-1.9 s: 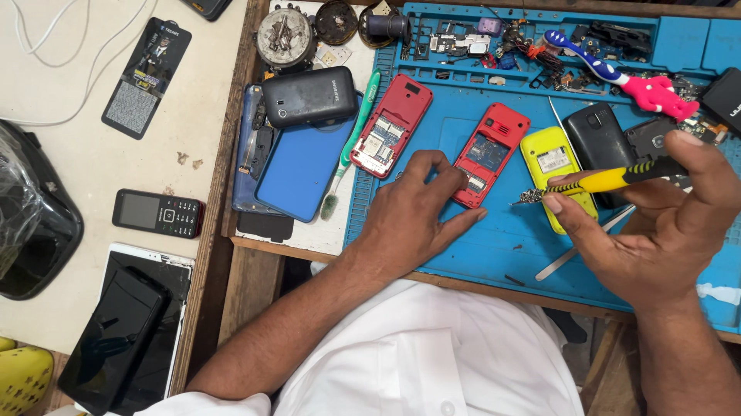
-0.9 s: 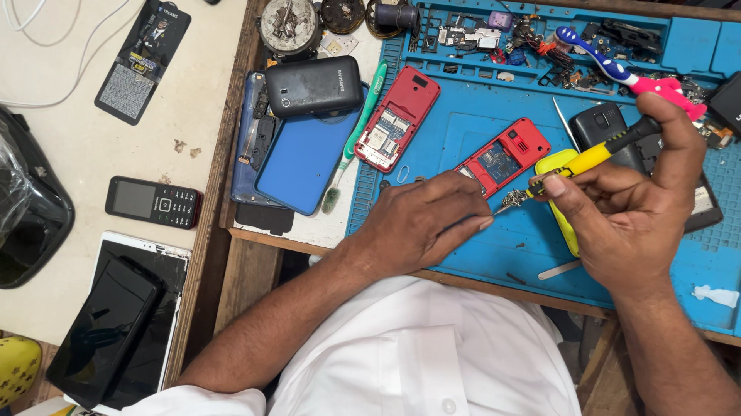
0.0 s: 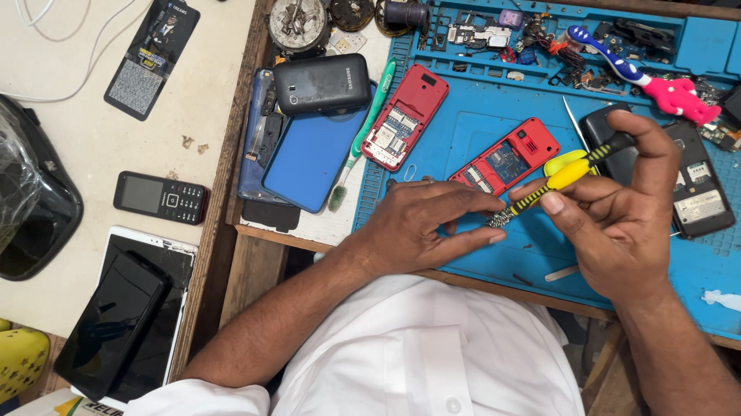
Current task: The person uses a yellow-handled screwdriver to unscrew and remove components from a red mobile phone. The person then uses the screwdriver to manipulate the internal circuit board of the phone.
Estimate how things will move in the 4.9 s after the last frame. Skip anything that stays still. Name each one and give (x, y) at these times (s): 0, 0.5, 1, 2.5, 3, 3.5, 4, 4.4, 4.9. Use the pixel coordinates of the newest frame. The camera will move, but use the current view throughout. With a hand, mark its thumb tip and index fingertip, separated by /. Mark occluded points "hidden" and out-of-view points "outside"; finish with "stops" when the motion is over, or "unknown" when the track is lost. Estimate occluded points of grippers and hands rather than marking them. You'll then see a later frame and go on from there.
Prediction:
yellow and black screwdriver: (566, 176) (565, 181) (570, 183) (559, 197) (560, 198) (561, 197) (568, 190) (562, 190) (606, 184)
left hand: (500, 241)/(501, 207) (495, 238)/(495, 212) (494, 236)/(491, 215) (498, 231)/(491, 219) (498, 235)/(493, 216) (497, 230)/(490, 219) (494, 228)/(494, 213) (494, 228)/(497, 217) (472, 187)/(480, 198)
right hand: (556, 195)/(615, 126) (551, 199)/(609, 135) (552, 198)/(621, 132) (542, 213)/(615, 161) (543, 213)/(613, 164) (543, 211)/(616, 163) (551, 206)/(626, 151) (547, 203)/(622, 150) (581, 195)/(667, 145)

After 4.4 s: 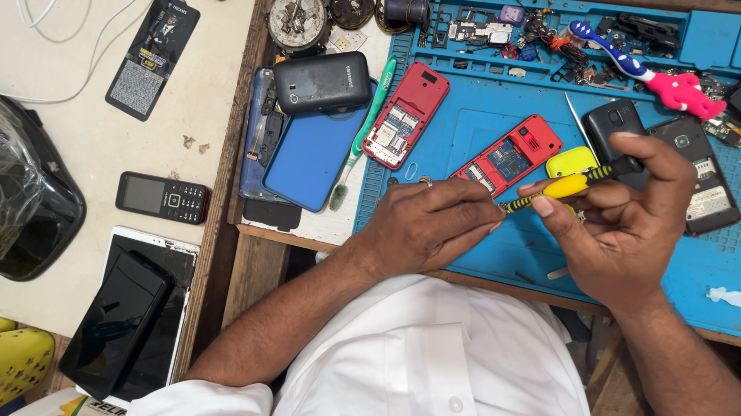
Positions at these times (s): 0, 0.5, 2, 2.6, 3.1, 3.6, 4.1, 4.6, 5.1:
yellow and black screwdriver: (564, 187) (608, 181) (570, 208) (639, 194) (623, 199) (643, 195) (642, 197) (640, 203) (625, 219)
left hand: (494, 227)/(498, 216) (471, 186)/(480, 197) unknown
right hand: (549, 201)/(625, 147) (583, 193)/(672, 141) (543, 220)/(560, 192) (607, 193)/(605, 186) (591, 200)/(676, 171) (613, 199)/(605, 195) (609, 202)/(602, 198) (608, 202)/(602, 196) (584, 211)/(603, 205)

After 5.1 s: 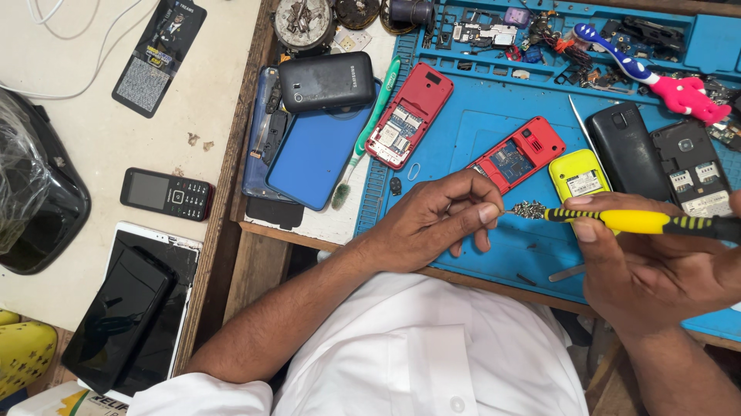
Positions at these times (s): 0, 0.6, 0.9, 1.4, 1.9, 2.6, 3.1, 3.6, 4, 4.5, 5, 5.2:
yellow and black screwdriver: (629, 221) (707, 188) (723, 181) (655, 180) (627, 184) (629, 186) (630, 189) (624, 190) (623, 190) (625, 191) stops
red phone with speaker grille: (511, 161) (516, 162) (483, 182) (476, 196) (489, 187) (511, 180) (511, 177) (497, 169) (488, 166) (484, 167) (479, 167) (477, 168)
left hand: (487, 211)/(497, 211) (497, 221)/(495, 154) (430, 212)/(467, 149) (439, 189)/(477, 167) (463, 195)/(490, 170) (481, 236)/(503, 198) (481, 232)/(497, 202) (483, 225)/(495, 194) (484, 224)/(488, 192) (481, 225)/(482, 195) (488, 227)/(485, 186) (473, 244)/(478, 189)
right hand: (587, 212)/(606, 206) (666, 191)/(661, 187) (687, 181)/(683, 185) (613, 184)/(623, 175) (598, 195)/(704, 142) (602, 198)/(705, 146) (599, 202)/(702, 143) (598, 202)/(703, 150) (599, 201)/(699, 149) (601, 198)/(704, 149) (600, 203)/(707, 150) (600, 200)/(651, 161)

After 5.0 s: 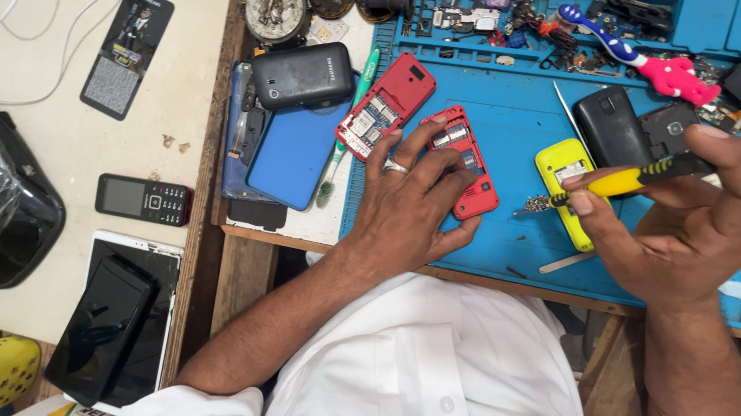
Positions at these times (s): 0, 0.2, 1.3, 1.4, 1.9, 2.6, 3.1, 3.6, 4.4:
yellow and black screwdriver: (613, 184) (614, 186) (599, 178) (596, 180) (583, 183) (574, 176) (573, 179) (564, 185) (558, 176)
left hand: (473, 224)/(469, 182) (459, 242)/(462, 186) (478, 207)/(472, 192) stops
right hand: (584, 197)/(688, 140) (585, 193)/(634, 152) (577, 182)/(667, 135) (574, 181)/(665, 140) (565, 188)/(648, 148) (553, 188)/(623, 140) (547, 193)/(617, 139) (536, 194)/(611, 148) (543, 193)/(603, 143)

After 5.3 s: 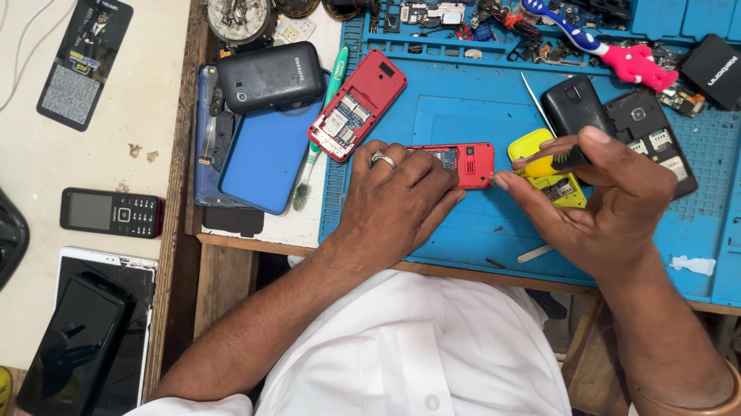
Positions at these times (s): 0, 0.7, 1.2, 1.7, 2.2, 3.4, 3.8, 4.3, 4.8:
yellow and black screwdriver: (540, 168) (537, 168) (536, 168) (541, 161) (536, 165) (570, 140) (562, 152) (578, 155) (575, 160)
left hand: (458, 197)/(449, 182) (455, 198)/(447, 183) (457, 198)/(449, 182) (456, 198)/(448, 183) (455, 196)/(447, 181) (475, 219)/(465, 188) (471, 215)/(462, 191) (466, 207)/(466, 192) (469, 212)/(468, 194)
right hand: (513, 180)/(594, 127) (511, 183)/(581, 128) (507, 177)/(576, 125) (512, 181)/(590, 119) (506, 183)/(579, 128) (533, 163)/(638, 95) (528, 175)/(633, 109) (542, 179)/(658, 111) (535, 179)/(653, 118)

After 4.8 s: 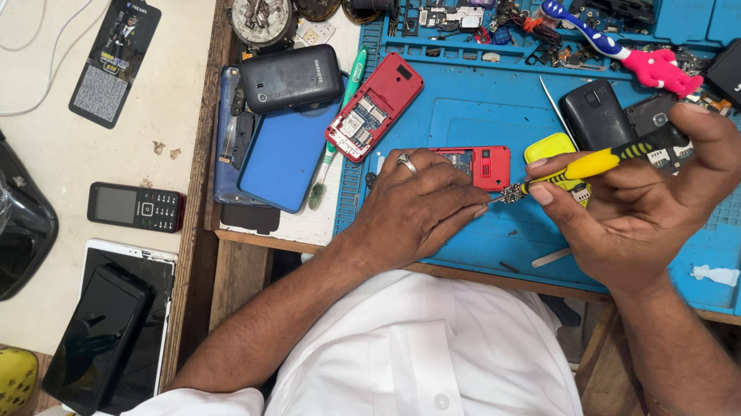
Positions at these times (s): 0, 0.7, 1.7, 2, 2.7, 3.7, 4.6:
yellow and black screwdriver: (591, 165) (586, 168) (621, 162) (646, 154) (583, 169) (535, 184) (516, 173)
red phone with speaker grille: (454, 169) (454, 169) (453, 167) (460, 176) (469, 165) stops
left hand: (481, 216)/(481, 198) (480, 216)/(480, 200) (474, 198)/(476, 148) (478, 208)/(487, 151) (441, 214)/(452, 146) (452, 220)/(449, 150) (451, 220)/(449, 148)
right hand: (550, 184)/(670, 124) (542, 185)/(663, 127) (583, 176)/(708, 120) (598, 164)/(719, 114) (549, 179)/(633, 137) (508, 188)/(576, 177) (493, 187)/(549, 146)

